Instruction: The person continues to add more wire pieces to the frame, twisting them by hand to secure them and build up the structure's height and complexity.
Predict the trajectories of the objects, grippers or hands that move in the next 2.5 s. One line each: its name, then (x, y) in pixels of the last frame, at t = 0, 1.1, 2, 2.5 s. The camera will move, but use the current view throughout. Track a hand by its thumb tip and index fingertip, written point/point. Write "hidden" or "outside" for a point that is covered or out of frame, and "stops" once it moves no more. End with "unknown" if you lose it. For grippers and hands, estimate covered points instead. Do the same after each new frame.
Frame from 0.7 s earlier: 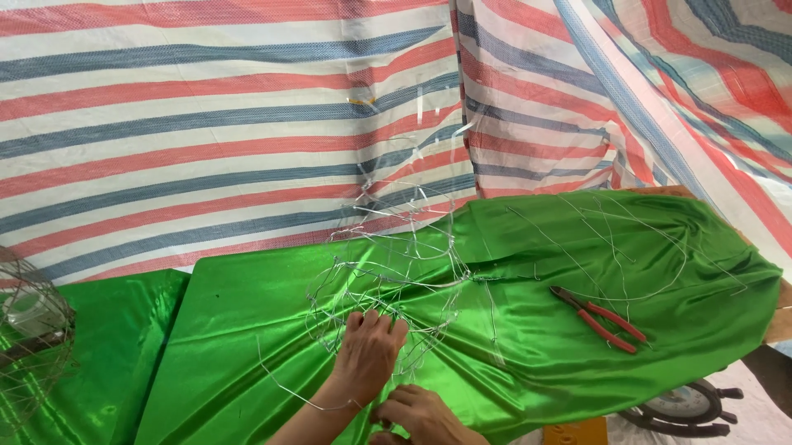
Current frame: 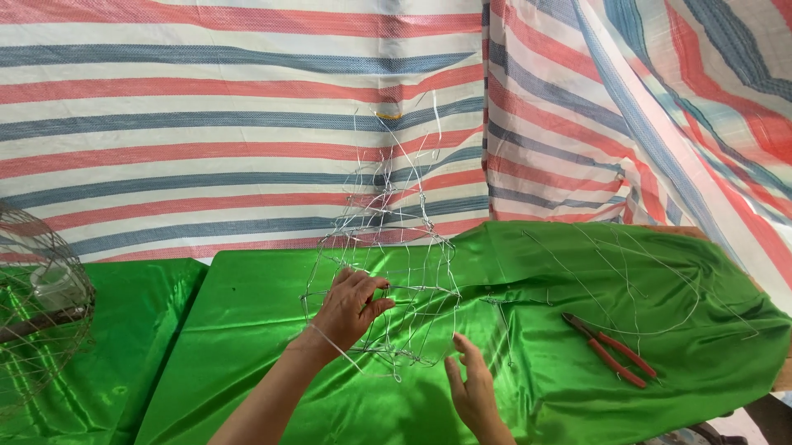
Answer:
cone-shaped wire frame: (386, 253) (388, 256) (374, 239) (350, 241)
long curved wire strand: (337, 347) (239, 364) (259, 431) hidden
left hand: (391, 306)/(387, 287) (374, 373)/(378, 361) (393, 318)/(386, 304) (365, 288)/(358, 278)
right hand: (447, 362)/(452, 339) (573, 213)/(552, 215) (320, 441)/(318, 416) (405, 441)/(426, 444)

